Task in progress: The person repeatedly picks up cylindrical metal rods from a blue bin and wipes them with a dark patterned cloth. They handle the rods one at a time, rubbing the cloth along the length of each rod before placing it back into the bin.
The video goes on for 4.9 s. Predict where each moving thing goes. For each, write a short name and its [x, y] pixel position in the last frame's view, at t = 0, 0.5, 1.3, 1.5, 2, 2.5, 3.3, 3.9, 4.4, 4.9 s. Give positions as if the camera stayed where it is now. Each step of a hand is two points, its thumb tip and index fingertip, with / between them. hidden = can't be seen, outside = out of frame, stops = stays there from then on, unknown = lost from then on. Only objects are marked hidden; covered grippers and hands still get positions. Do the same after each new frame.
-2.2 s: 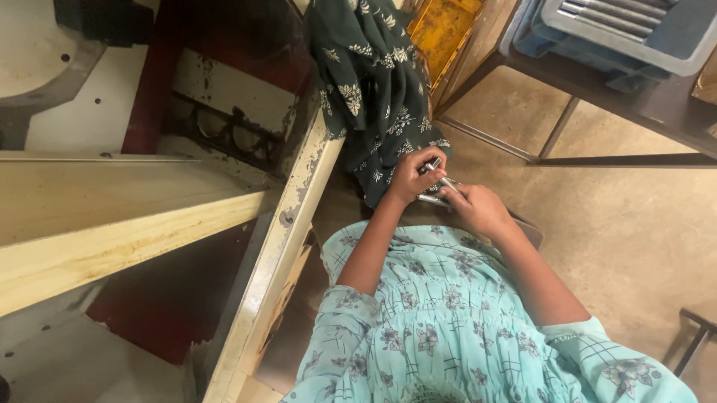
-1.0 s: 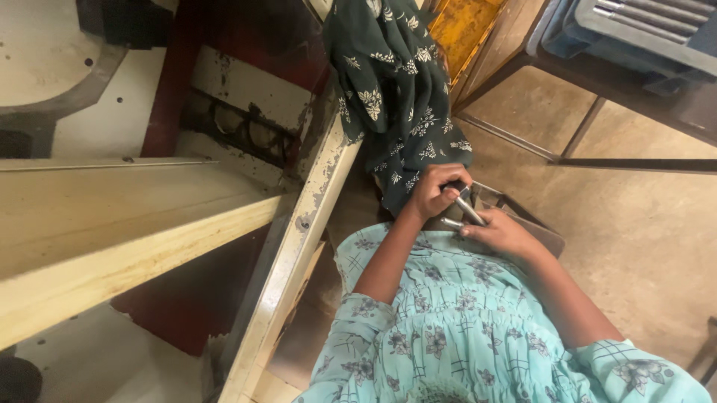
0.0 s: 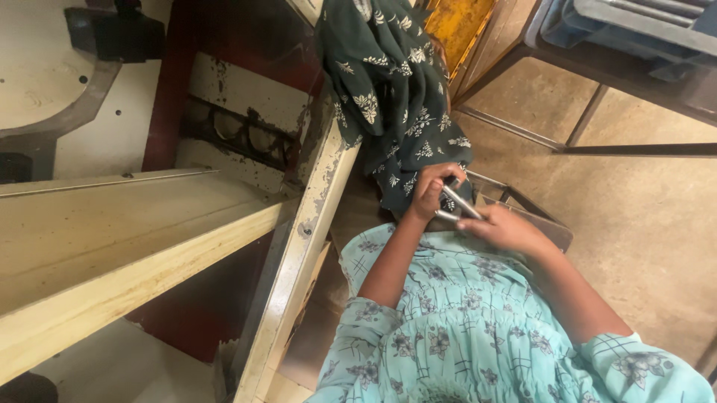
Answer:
small dark metal gauge: [449, 180] [454, 174] [449, 158] [435, 159] [442, 174] [447, 181] [439, 178] [440, 179] [444, 168] [445, 163]
pair of steel rods: [463, 213] [468, 215] [500, 237] [481, 158] [472, 177] [469, 180] [486, 198] [469, 203] outside outside
left hand: [435, 182]/[457, 183] [445, 169]/[460, 177] [444, 159]/[455, 155] [459, 163]/[443, 145] [471, 178]/[452, 163] [475, 192]/[453, 166] [451, 190]/[451, 173] [449, 191]/[451, 172] [464, 177]/[454, 164] [467, 167]/[453, 159]
right hand: [460, 229]/[465, 229] [458, 223]/[459, 203] [470, 233]/[467, 212] [476, 165]/[478, 162] [468, 184]/[471, 182] [464, 185]/[462, 180] [488, 197]/[489, 204] [469, 210]/[467, 217] [647, 18]/outside outside

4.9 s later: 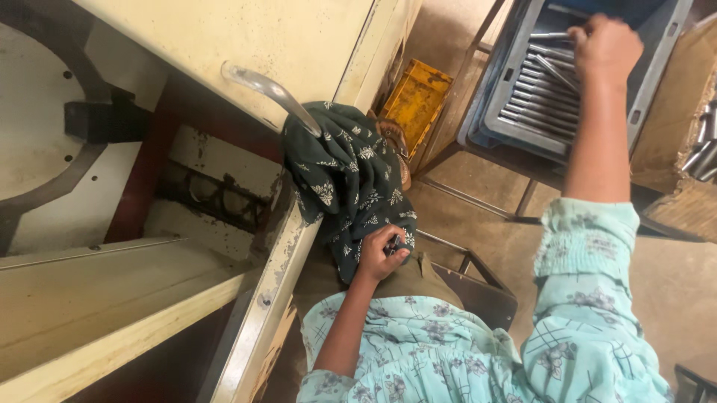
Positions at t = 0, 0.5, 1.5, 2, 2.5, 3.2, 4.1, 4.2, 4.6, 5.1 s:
small dark metal gauge: [393, 244] [397, 246] [400, 251] [397, 253] [396, 254] [388, 257] stops
pair of steel rods: [558, 71] [553, 59] [566, 153] [545, 153] [414, 267] [433, 282] [398, 279] [394, 276] [391, 272] [408, 291]
left hand: [411, 249]/[402, 239] [414, 248]/[405, 240] [416, 257]/[407, 247] [414, 258]/[404, 248] [421, 272]/[403, 246] [401, 271]/[398, 248] [396, 274]/[397, 250] [401, 275]/[397, 250] [408, 273]/[395, 249] [403, 272]/[397, 246]
right hand: [573, 41]/[591, 37] [545, 77]/[570, 57] [587, 88]/[595, 98] [548, 112]/[556, 109] [427, 255]/[430, 259] [458, 254]/[451, 279] [427, 269]/[429, 267] [419, 263]/[424, 259] [413, 259]/[417, 256] [423, 274]/[422, 276]

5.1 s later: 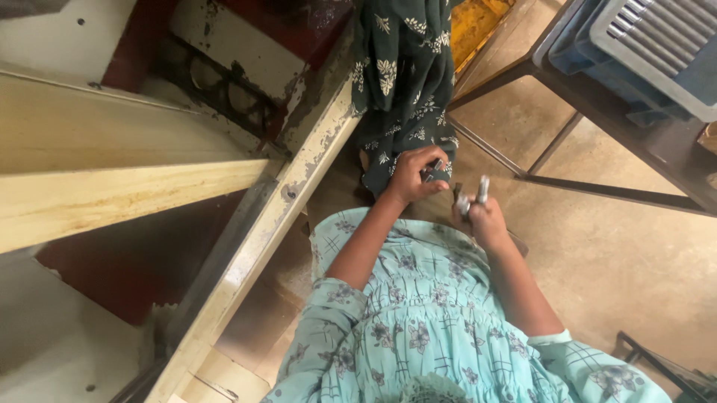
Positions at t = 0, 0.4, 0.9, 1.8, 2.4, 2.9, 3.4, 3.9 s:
small dark metal gauge: [431, 170] [434, 177] [432, 178] [435, 175] [433, 160] [435, 153] stops
pair of steel rods: [472, 199] [447, 199] [446, 198] [447, 200] [452, 194] [452, 182] stops
left hand: [451, 187]/[441, 164] [453, 197]/[444, 170] [454, 196]/[440, 172] [448, 188]/[445, 173] [449, 166]/[444, 161] [447, 148]/[444, 148] [450, 149]/[444, 150] [460, 147]/[442, 149]
right hand: [460, 200]/[453, 204] [453, 191]/[445, 209] [448, 196]/[445, 201] [453, 194]/[441, 210] [445, 199]/[447, 202] [445, 186]/[463, 190] [450, 185]/[468, 187] [451, 188]/[468, 192]

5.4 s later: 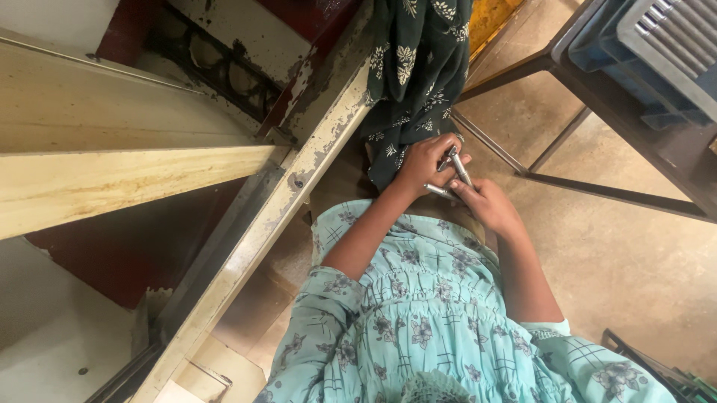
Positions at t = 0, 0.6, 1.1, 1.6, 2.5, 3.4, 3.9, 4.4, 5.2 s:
small dark metal gauge: [446, 159] [445, 164] [447, 165] [447, 164] [447, 168] [442, 164] [446, 160] [442, 158] [440, 143]
pair of steel rods: [457, 185] [492, 166] [473, 175] [471, 180] [455, 190] [472, 178] [461, 172] [474, 190] [444, 182]
left hand: [468, 159]/[454, 151] [463, 164]/[459, 156] [475, 182]/[455, 158] [472, 181]/[454, 157] [469, 187]/[456, 162] [460, 183]/[452, 158] [470, 176]/[456, 148] [466, 170]/[452, 154] [457, 153]/[445, 146]
right hand: [454, 184]/[455, 200] [486, 169]/[484, 181] [471, 181]/[472, 185] [466, 184]/[468, 186] [457, 187]/[455, 190] [466, 181]/[471, 180] [462, 179]/[458, 175] [479, 182]/[462, 204] [442, 176]/[447, 191]

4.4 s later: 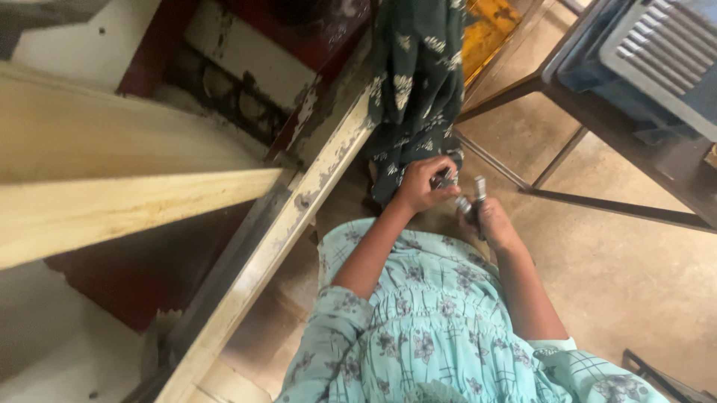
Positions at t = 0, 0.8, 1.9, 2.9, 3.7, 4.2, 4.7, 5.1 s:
small dark metal gauge: [439, 178] [437, 163] [433, 173] stops
pair of steel rods: [474, 206] [444, 200] [454, 196] [439, 197] [438, 197] [452, 213] [453, 185] [447, 181]
left hand: [463, 189]/[449, 173] [454, 172]/[442, 166] [453, 194]/[442, 173] [444, 193]/[431, 172] [451, 196]/[436, 174] [449, 199]/[439, 174] [451, 198]/[437, 169] [452, 194]/[437, 169]
right hand: [478, 199]/[464, 220] [441, 195]/[447, 208] [454, 200]/[459, 207] [441, 193]/[442, 200] [438, 191]/[445, 200] [451, 208]/[448, 220] [450, 189]/[457, 189] [446, 188]/[449, 189]

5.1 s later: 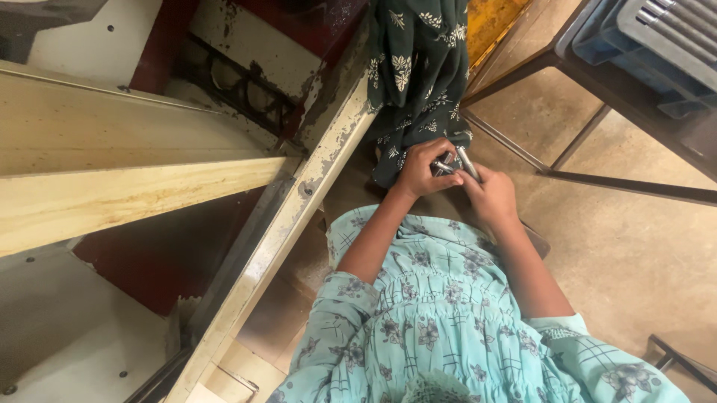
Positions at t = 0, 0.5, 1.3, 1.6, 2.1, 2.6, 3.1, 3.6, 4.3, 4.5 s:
pair of steel rods: [463, 171] [466, 173] [459, 170] [458, 171] [457, 171] [459, 170] [463, 170] [463, 176] [551, 149] [624, 108]
left hand: [466, 183]/[450, 159] [462, 187]/[451, 159] [466, 176]/[450, 153] [463, 175]/[448, 156] [464, 171]/[445, 157] [466, 180]/[449, 156] [473, 179]/[454, 160] [468, 179]/[458, 160] [476, 174]/[456, 154] [477, 170]/[455, 153]
right hand: [461, 178]/[464, 179] [463, 179]/[475, 182] [455, 179]/[457, 174] [459, 180]/[464, 184] [453, 180]/[460, 177] [461, 182]/[462, 185] [461, 180]/[455, 186] [457, 183]/[454, 191] [551, 171]/[553, 152] [641, 134]/[637, 115]

